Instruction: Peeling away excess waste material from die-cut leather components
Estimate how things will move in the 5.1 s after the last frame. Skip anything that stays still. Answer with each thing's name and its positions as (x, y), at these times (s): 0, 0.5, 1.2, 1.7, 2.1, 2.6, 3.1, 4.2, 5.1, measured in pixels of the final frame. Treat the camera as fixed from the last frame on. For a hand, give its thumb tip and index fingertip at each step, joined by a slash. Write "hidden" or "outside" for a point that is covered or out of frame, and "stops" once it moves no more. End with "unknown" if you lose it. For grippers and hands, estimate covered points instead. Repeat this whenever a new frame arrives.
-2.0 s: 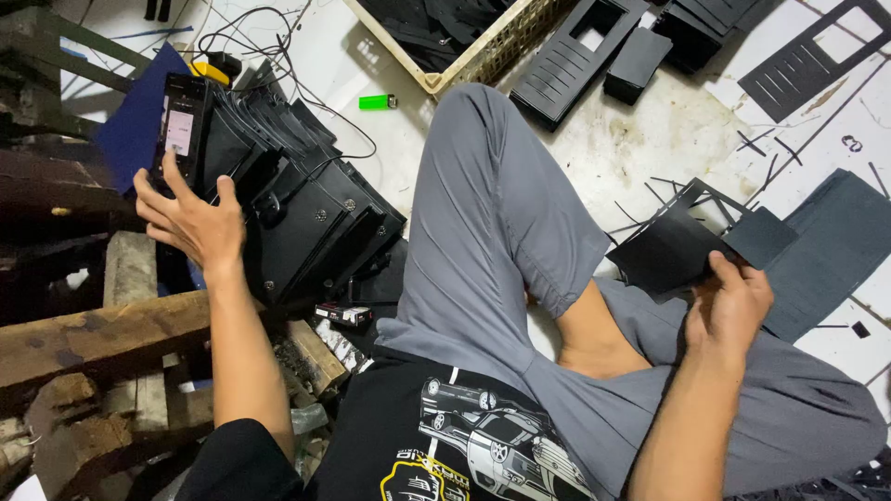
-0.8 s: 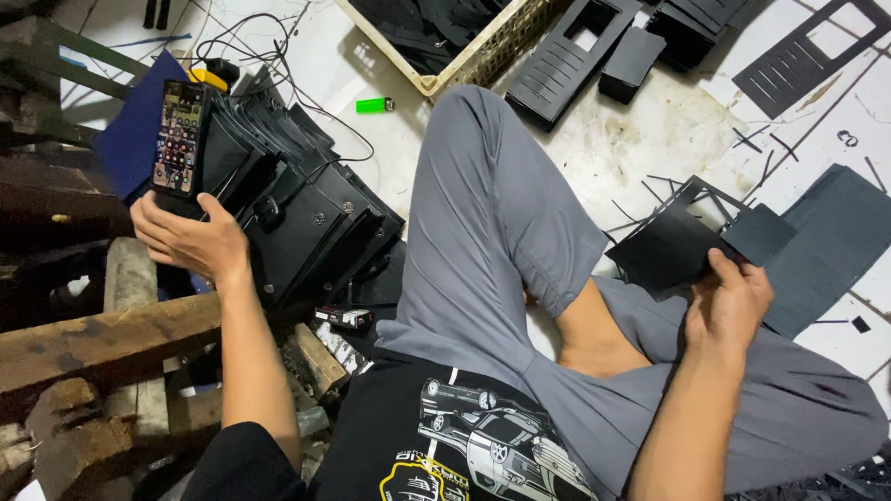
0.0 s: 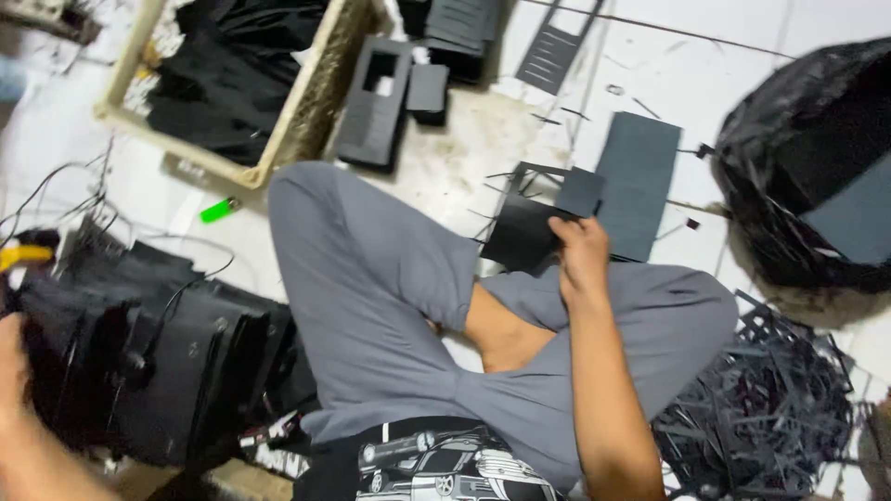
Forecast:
black slotted leather panel with window: (526, 223) (529, 217) (508, 212) (519, 197) (527, 186) (528, 213) (509, 229) (535, 221) (461, 138)
small rectangular leather cutout: (579, 191) (578, 181) (556, 176) (478, 100) (433, 80) stops
thin leather waste border: hidden hidden hidden hidden hidden hidden (550, 163) (519, 153) (574, 160)
left hand: (17, 309)/(37, 301) (106, 237)/(78, 222) (500, 173)/(513, 165) (511, 186)/(502, 176) (494, 166)/(487, 168) (514, 168)/(521, 173) (522, 193)/(521, 190) (492, 157)/(467, 147) (440, 132)/(450, 140)
right hand: (555, 223)/(559, 212) (546, 210)/(560, 191) (562, 187)/(549, 199) (475, 99)/(471, 78) (443, 121)/(454, 103) (565, 184)/(564, 179) (528, 184)/(523, 190) (573, 189)/(558, 201) (502, 209)/(505, 230)

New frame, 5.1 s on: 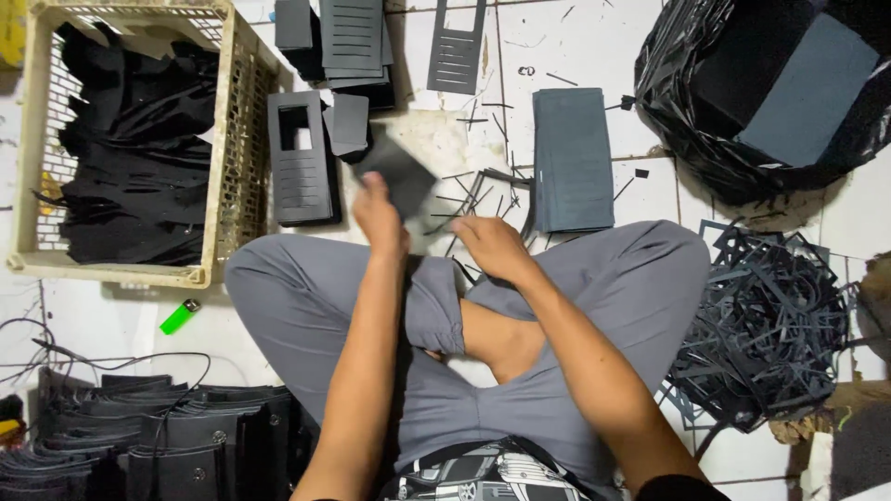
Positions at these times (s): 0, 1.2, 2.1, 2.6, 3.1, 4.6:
black slotted leather panel with window: (395, 173) (468, 214) (466, 206) (461, 188) stops
left hand: (373, 174)/(385, 177) (463, 192)/(460, 194) (462, 191)/(458, 190) (463, 196)/(460, 196) (460, 188)/(452, 188) (471, 202)/(464, 207)
right hand: (458, 228)/(468, 246) (468, 205)/(471, 206) (470, 204)/(472, 200) (474, 208)/(478, 216) (474, 200)/(474, 202) (478, 206)/(478, 208)

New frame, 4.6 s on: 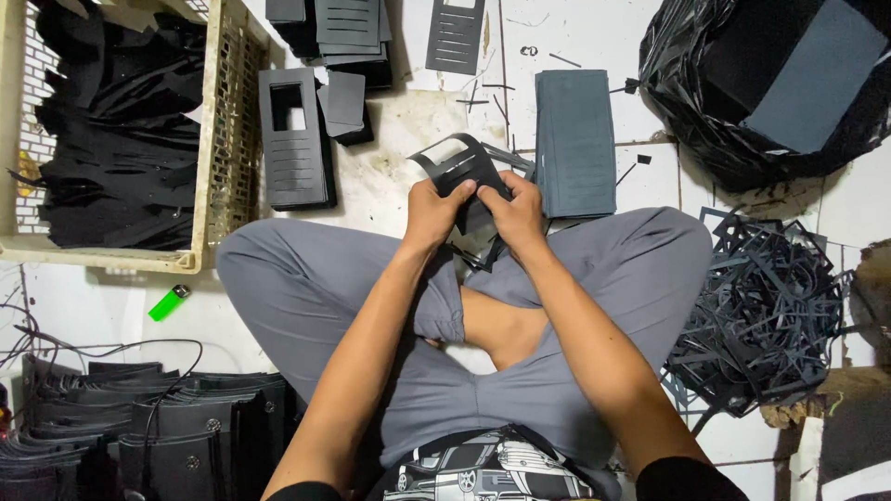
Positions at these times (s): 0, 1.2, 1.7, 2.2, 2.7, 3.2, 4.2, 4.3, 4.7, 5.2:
left hand: (472, 185)/(466, 190) (475, 184)/(467, 181) (477, 185)/(467, 186) (466, 173)/(457, 175) (479, 188)/(471, 186) (477, 182)/(468, 177) (452, 169)/(464, 179) (471, 183)/(470, 185) (454, 189)/(450, 185) (466, 185)/(467, 185)
right hand: (480, 190)/(480, 192) (483, 190)/(481, 191) (479, 189)/(484, 195) (484, 185)/(483, 195) (480, 189)/(482, 193) (491, 183)/(489, 168) (478, 184)/(483, 178) (482, 182)/(487, 182) (517, 167)/(518, 174) (491, 184)/(491, 182)

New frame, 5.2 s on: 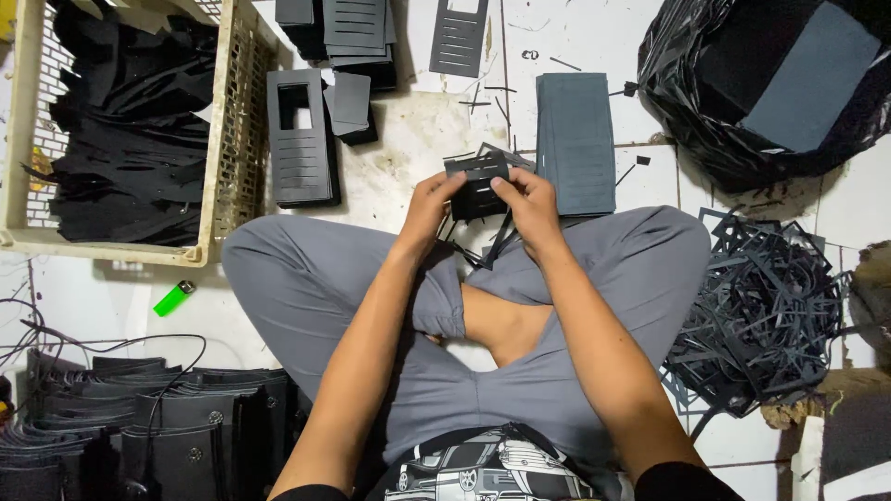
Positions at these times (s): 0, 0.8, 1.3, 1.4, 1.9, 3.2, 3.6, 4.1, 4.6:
black slotted leather panel with window: (476, 181) (474, 186) (475, 182) (475, 184) (466, 181) (463, 174) (460, 174) (455, 170) (478, 192)
left hand: (467, 183)/(468, 183) (454, 178)/(461, 189) (454, 173)/(461, 185) (457, 174)/(464, 186) (451, 169)/(460, 177) (440, 164)/(445, 162) (437, 164)/(444, 162) (433, 164)/(436, 164) (455, 185)/(456, 154)
right hand: (492, 182)/(491, 180) (521, 164)/(517, 162) (489, 183)/(487, 179) (490, 181)/(487, 178) (479, 187)/(489, 165) (495, 177)/(487, 178) (482, 199)/(468, 185) (486, 178)/(503, 216) (506, 171)/(504, 151)

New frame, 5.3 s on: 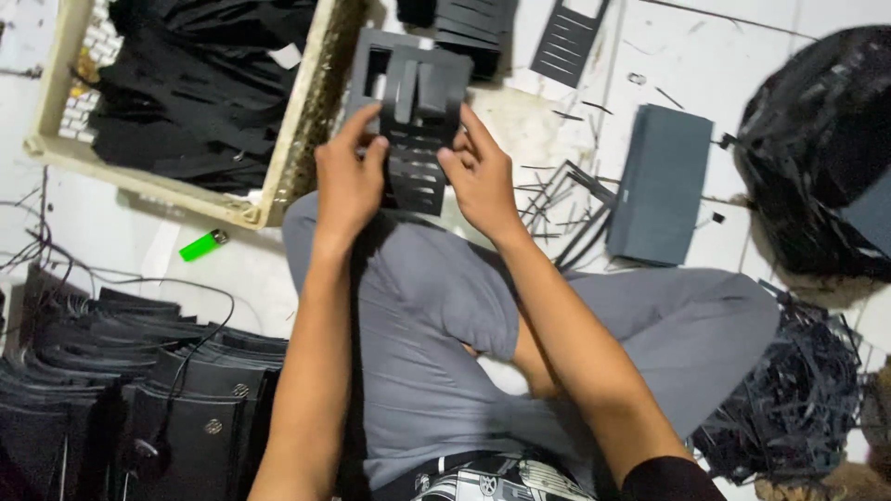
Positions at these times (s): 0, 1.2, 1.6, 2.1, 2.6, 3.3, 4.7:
black slotted leather panel with window: (419, 128) (388, 104) stops
left hand: (380, 145)/(382, 109) (496, 178)/(500, 166) (602, 230)/(607, 225) (593, 229)/(601, 226) (586, 236)/(592, 233) (584, 242)/(588, 239) (591, 243)/(595, 239)
right hand: (448, 154)/(466, 108) (590, 224)/(589, 213) (671, 230)/(710, 211) (682, 230)/(721, 214) (684, 225)/(708, 218) (646, 218)/(702, 217) (646, 228)/(685, 216)

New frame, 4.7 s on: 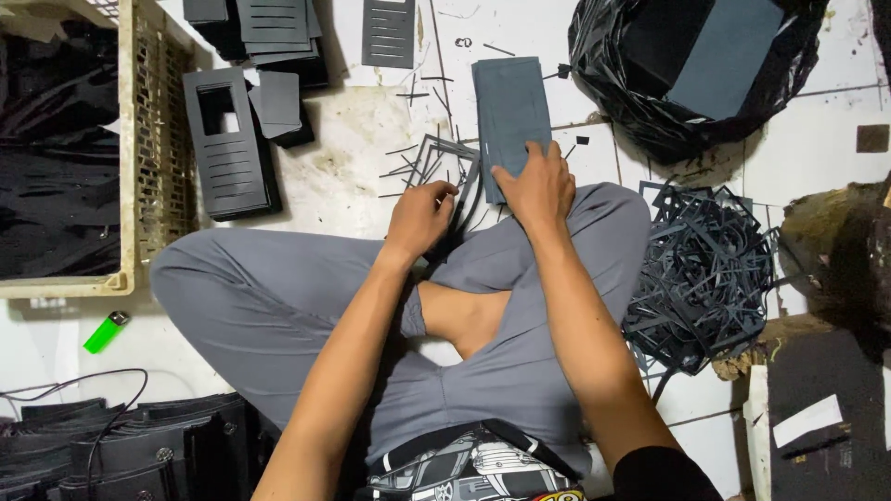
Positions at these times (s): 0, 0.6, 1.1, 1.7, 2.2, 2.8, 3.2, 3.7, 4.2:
black slotted leather panel with blue-grey back: (512, 128) (512, 128) (512, 128) (513, 126) (451, 183) (431, 182) (417, 206) (414, 222) (403, 204)
small rectangular leather cutout: hidden hidden hidden hidden hidden (437, 169) (477, 147) (318, 111) (275, 100)
left hand: (447, 200)/(454, 195) (448, 199)/(455, 196) (447, 200)/(455, 197) (443, 196)/(454, 191) (388, 141)/(421, 145) (405, 157)/(422, 181) (382, 178)/(395, 189) (378, 199)/(373, 194) (363, 171)/(370, 166)
right hand: (497, 170)/(528, 147) (499, 170)/(524, 154) (501, 173)/(514, 161) (515, 159)/(518, 159) (506, 171)/(499, 173) (433, 179)/(442, 166) (483, 160)/(486, 152) (334, 125)/(330, 95) (395, 123)/(396, 108)

